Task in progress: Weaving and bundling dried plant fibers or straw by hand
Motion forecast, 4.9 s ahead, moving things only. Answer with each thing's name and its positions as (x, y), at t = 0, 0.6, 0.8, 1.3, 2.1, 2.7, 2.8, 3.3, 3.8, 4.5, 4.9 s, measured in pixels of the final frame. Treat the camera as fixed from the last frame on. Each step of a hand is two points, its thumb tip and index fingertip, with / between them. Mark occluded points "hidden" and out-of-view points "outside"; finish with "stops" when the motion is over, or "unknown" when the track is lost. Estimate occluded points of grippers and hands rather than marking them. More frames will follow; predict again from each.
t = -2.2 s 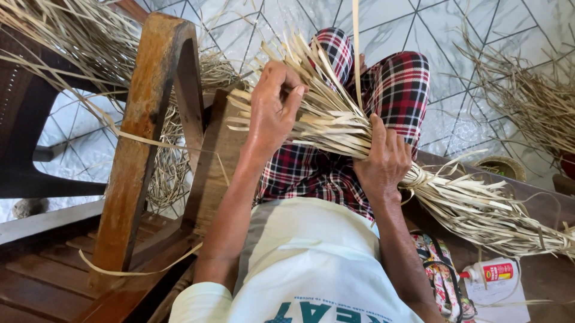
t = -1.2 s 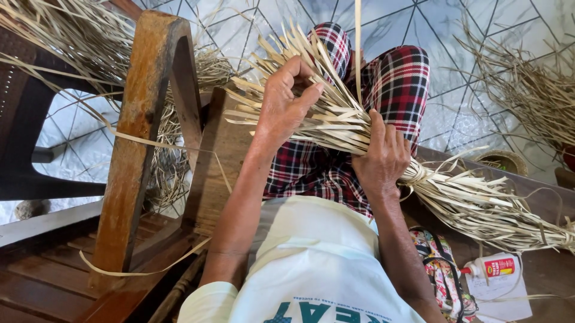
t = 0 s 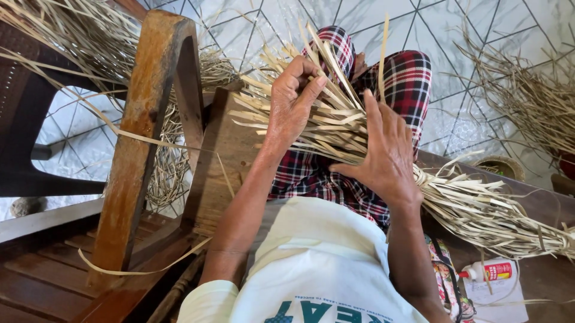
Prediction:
tied bundle of dried straw strips: (395, 167) (392, 163) (396, 162) (414, 164) (398, 160) (406, 156) (406, 157) (401, 155) stops
left hand: (324, 75)/(319, 85) (226, 75)/(232, 59) (226, 137)/(237, 137) (350, 191)/(350, 144) (373, 112)/(335, 87) (311, 133)/(268, 103) (268, 123)/(241, 91) (300, 79)/(301, 73) (307, 87)/(306, 80) (285, 78)/(285, 75) (324, 96)/(327, 81)
right hand: (324, 168)/(368, 93) (361, 149)/(384, 111) (365, 157)/(378, 125) (376, 168)/(378, 137) (349, 174)/(382, 99) (376, 145)/(392, 113) (381, 144)/(393, 111) (362, 142)/(387, 114) (361, 137)/(388, 110) stops

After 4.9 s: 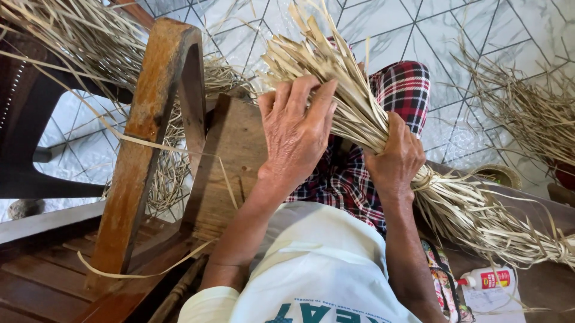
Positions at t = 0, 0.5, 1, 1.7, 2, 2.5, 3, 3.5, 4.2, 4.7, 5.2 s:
left hand: (329, 102)/(332, 89) (338, 109)/(335, 112) (328, 94)/(338, 95) (328, 86)/(340, 68) (354, 93)/(358, 77) (339, 96)/(341, 100) (317, 97)/(316, 103) (296, 89)/(309, 66) (309, 87)/(309, 76) (330, 85)/(323, 84) (306, 86)/(303, 89)
right hand: (363, 142)/(389, 115) (356, 138)/(388, 116) (360, 143)/(386, 120) (375, 147)/(389, 118) (375, 142)/(392, 117) (366, 136)/(390, 115) (383, 145)/(390, 119) (381, 144)/(389, 119) (374, 142)/(388, 118) (373, 136)/(389, 119) (375, 143)/(387, 121)

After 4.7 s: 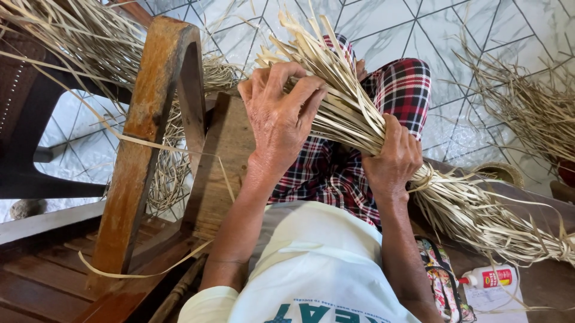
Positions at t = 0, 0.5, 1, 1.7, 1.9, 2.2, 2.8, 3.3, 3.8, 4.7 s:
tied bundle of dried straw strips: (398, 159) (398, 159) (397, 173) (359, 183) (362, 184) (380, 168) (368, 190) (372, 188) (369, 186) (385, 172)
left hand: (327, 84)/(320, 83) (302, 85)/(300, 88) (349, 177)/(339, 135) (343, 140)/(338, 120) (349, 147)/(346, 114) (338, 137)/(323, 106) (351, 138)/(339, 111) (341, 163)/(353, 132) (342, 132)/(335, 113) (345, 121)/(331, 90)
right hand: (372, 135)/(388, 117) (374, 142)/(386, 120) (355, 155)/(382, 122) (338, 169)/(356, 99) (337, 177)/(347, 121) (361, 157)/(372, 122) (336, 177)/(352, 126) (349, 181)/(343, 150) (345, 169)/(369, 120) (339, 167)/(345, 129)

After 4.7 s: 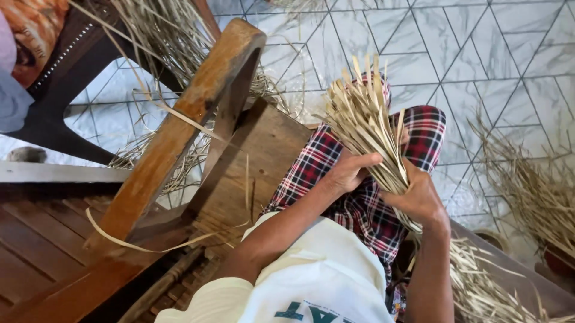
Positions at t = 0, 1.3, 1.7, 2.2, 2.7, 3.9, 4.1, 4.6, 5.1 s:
tied bundle of dried straw strips: (411, 214) (439, 216) (437, 209) (439, 201) stops
left hand: (388, 159)/(380, 131) (405, 170)/(400, 151) (396, 164)/(392, 147) (397, 151)/(413, 143) (403, 140)/(420, 136) (395, 140)/(392, 147) (392, 140)/(400, 144) (395, 134)/(412, 124) (388, 138)/(390, 141)
right hand: (370, 198)/(383, 166) (389, 170)/(428, 137) (387, 164)/(419, 129) (401, 160)/(417, 128) (404, 164)/(420, 125) (399, 161)/(418, 127) stops

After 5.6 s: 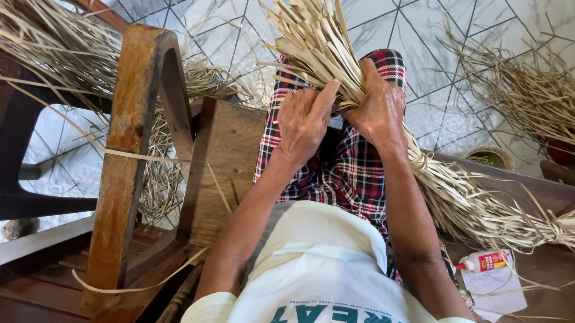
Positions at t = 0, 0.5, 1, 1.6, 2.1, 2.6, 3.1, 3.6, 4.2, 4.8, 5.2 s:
tied bundle of dried straw strips: (399, 142) (399, 144) (396, 153) (394, 154) (394, 156) (393, 154) (388, 157) (391, 154) (393, 154) (389, 156) (386, 156)
left hand: (329, 94)/(335, 81) (324, 102)/(334, 91) (325, 112)/(322, 90) (319, 110)/(308, 118) (307, 94)/(322, 87) (313, 94)/(315, 90) (307, 95)/(316, 96) (317, 91)/(314, 93) (318, 96)/(295, 90) (261, 114)/(251, 98) (341, 137)/(313, 109)
right hand: (347, 113)/(353, 69) (342, 119)/(348, 74) (336, 131)/(343, 93) (335, 132)/(342, 90) (332, 131)/(341, 87) (332, 131)/(341, 93) (329, 132)/(337, 99) (334, 132)/(338, 96) (339, 130)/(339, 96) (335, 133)/(340, 97) (328, 115)/(348, 90)

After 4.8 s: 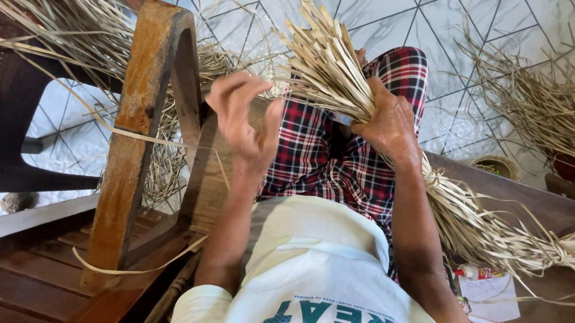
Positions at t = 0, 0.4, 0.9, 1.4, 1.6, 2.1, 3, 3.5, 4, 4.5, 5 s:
tied bundle of dried straw strips: (406, 158) (405, 157) (390, 171) (390, 170) (392, 170) (393, 170) (395, 173) (405, 171) (401, 167) (397, 168) (396, 168)
left hand: (284, 104)/(274, 87) (362, 135)/(333, 103) (369, 124)/(354, 102) (365, 132)/(365, 125) (371, 134)/(372, 124) (375, 132)/(374, 129) (357, 130)/(354, 123) (347, 124)/(336, 99) (386, 130)/(355, 91) (375, 127)/(336, 108) (380, 137)/(362, 115)
right hand: (351, 129)/(361, 93) (349, 110)/(371, 86) (352, 172)/(362, 108) (234, 20)/outside (198, 58)/(215, 20) (229, 103)/(255, 69) (401, 128)/(383, 99) (359, 159)/(365, 126) (365, 148)/(378, 107) (376, 121)/(374, 108) (355, 116)/(335, 104)

